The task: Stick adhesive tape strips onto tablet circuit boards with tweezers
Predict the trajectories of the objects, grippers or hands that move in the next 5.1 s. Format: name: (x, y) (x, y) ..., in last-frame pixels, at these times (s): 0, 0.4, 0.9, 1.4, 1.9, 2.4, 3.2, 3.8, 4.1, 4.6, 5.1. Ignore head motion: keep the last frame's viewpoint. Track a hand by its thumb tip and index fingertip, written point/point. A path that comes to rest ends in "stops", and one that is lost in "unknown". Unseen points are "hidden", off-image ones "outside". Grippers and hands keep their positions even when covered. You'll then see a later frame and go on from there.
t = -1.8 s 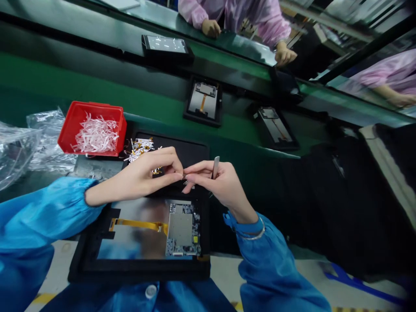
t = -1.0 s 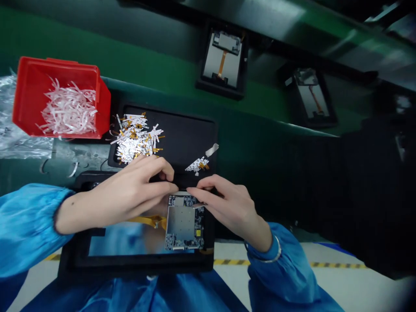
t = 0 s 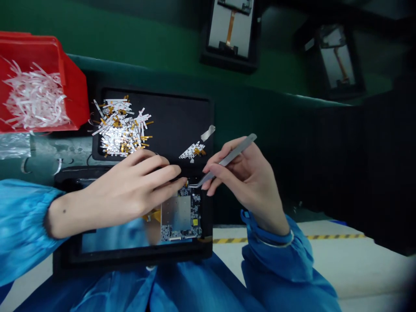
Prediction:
metal tweezers: (225, 161) (223, 162) (225, 160) (225, 159) (225, 158) (224, 158) (248, 229) (225, 264) (215, 269) (199, 275) (194, 273)
open tablet in black foam tray: (135, 218) (135, 218) (135, 218) (135, 218) (135, 218) (135, 218) (135, 218) (137, 216) (137, 218) (139, 218) (144, 226)
left hand: (165, 188)/(184, 180) (170, 187)/(183, 178) (182, 188)/(183, 179) (179, 185)/(185, 181) (172, 192)/(187, 182) (170, 195)/(185, 189) (165, 203)/(183, 197) (154, 186)/(168, 182) (150, 187)/(165, 178) (194, 226)/(188, 233) (174, 219)/(165, 221)
right hand: (208, 163)/(221, 159) (204, 168)/(222, 160) (205, 164)/(223, 159) (203, 163)/(222, 159) (203, 162)/(223, 157) (204, 165)/(222, 158) (244, 214)/(234, 228) (208, 243)/(206, 249) (201, 248)/(196, 250) (199, 252)/(196, 255) (198, 253)/(194, 253)

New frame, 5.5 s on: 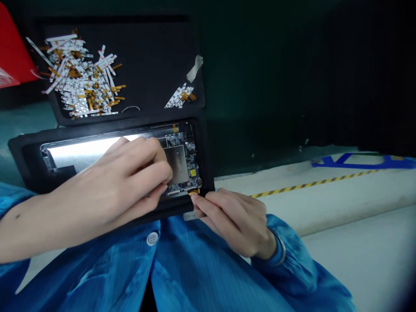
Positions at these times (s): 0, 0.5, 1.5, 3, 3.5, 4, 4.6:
metal tweezers: (194, 214) (190, 207) (223, 181) hidden outside hidden hidden
open tablet in black foam tray: hidden hidden hidden hidden hidden (91, 169) (123, 185)
left hand: (164, 182)/(163, 185) (170, 189)/(186, 180) (174, 197)/(181, 193) unknown
right hand: (199, 202)/(195, 202) (195, 199)/(192, 195) (187, 194)/(219, 187) unknown

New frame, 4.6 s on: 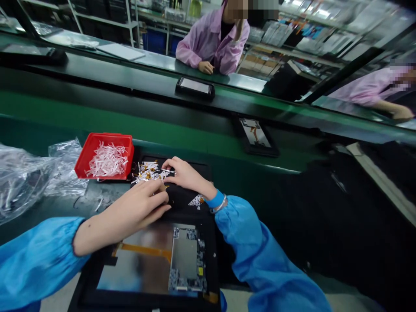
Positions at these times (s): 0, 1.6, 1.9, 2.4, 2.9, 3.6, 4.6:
metal tweezers: hidden (205, 234) (202, 235) (202, 237) (243, 216) (225, 208) (225, 207)
white adhesive strip with orange tab: (165, 172) (189, 225) (185, 223) (188, 225) (196, 226) (199, 226) (194, 225)
left hand: (167, 204)/(163, 208) (141, 176)/(141, 176) (174, 216)/(178, 217) (175, 222)/(181, 224) (182, 223)/(196, 222) (182, 230)/(203, 230) (178, 239)/(193, 232)
right hand: (164, 181)/(163, 171) (205, 226)/(193, 227) (201, 224)/(193, 225) (198, 231)/(195, 228) (236, 212)/(223, 225) (209, 212)/(226, 208) (208, 214)/(224, 209)

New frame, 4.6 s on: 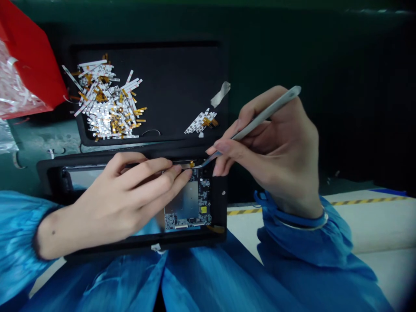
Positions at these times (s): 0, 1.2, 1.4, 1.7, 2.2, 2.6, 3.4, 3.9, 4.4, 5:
metal tweezers: (250, 127) (250, 241) (248, 251) (244, 256) (218, 265) (210, 255) (199, 246) (199, 253) (210, 247) (198, 245)
open tablet in black foam tray: (138, 205) (136, 199) (137, 198) (134, 197) (129, 197) stops
left hand: (162, 191)/(186, 175) (162, 191)/(190, 179) (158, 190)/(188, 178) (182, 200)/(195, 186) (201, 209)/(195, 210) (181, 224)/(184, 217) (176, 231)/(192, 224) (175, 234)/(194, 230) (175, 231)/(194, 227) (173, 228)/(190, 229)
right hand: (208, 148)/(245, 133) (225, 230)/(228, 232) (221, 232)/(224, 234) (216, 231)/(218, 238) (208, 234)/(202, 236) (205, 233)/(201, 236) (200, 241)/(200, 235) (198, 232)/(200, 242) (206, 233)/(206, 230) (199, 239)/(206, 246)

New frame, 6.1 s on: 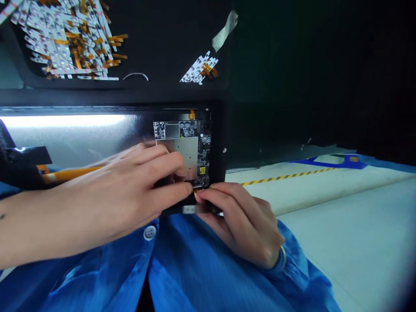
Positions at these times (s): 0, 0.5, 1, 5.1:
metal tweezers: (198, 209) (202, 209) (228, 193) (359, 128)
left hand: (175, 194)/(178, 197) (180, 201)/(188, 204) (184, 203)/(186, 196) unknown
right hand: (202, 200)/(199, 195) (200, 191)/(199, 195) (199, 189)/(208, 186) (323, 119)/(312, 82)

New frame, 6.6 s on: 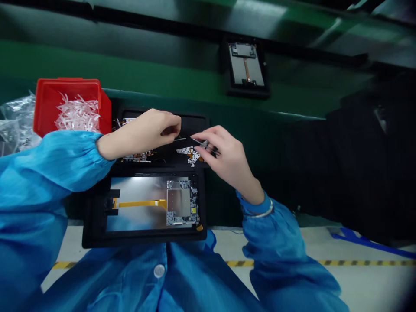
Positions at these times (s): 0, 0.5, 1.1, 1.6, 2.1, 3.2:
metal tweezers: (207, 146) (189, 141) (198, 135) (214, 153) (221, 158) (202, 185)
white adhesive strip with orange tab: (179, 139) (176, 146) (177, 141) (191, 166) (178, 165) (184, 177)
left hand: (172, 136)/(173, 139) (167, 142)/(168, 144) (178, 135)/(171, 133) (176, 161)/(173, 167) (173, 166)/(171, 166) (125, 148)/(126, 147)
right hand: (197, 149)/(190, 143) (181, 148)/(179, 145) (173, 145)/(181, 145) (177, 163)/(182, 163) (176, 165)/(181, 165) (197, 177)/(186, 180)

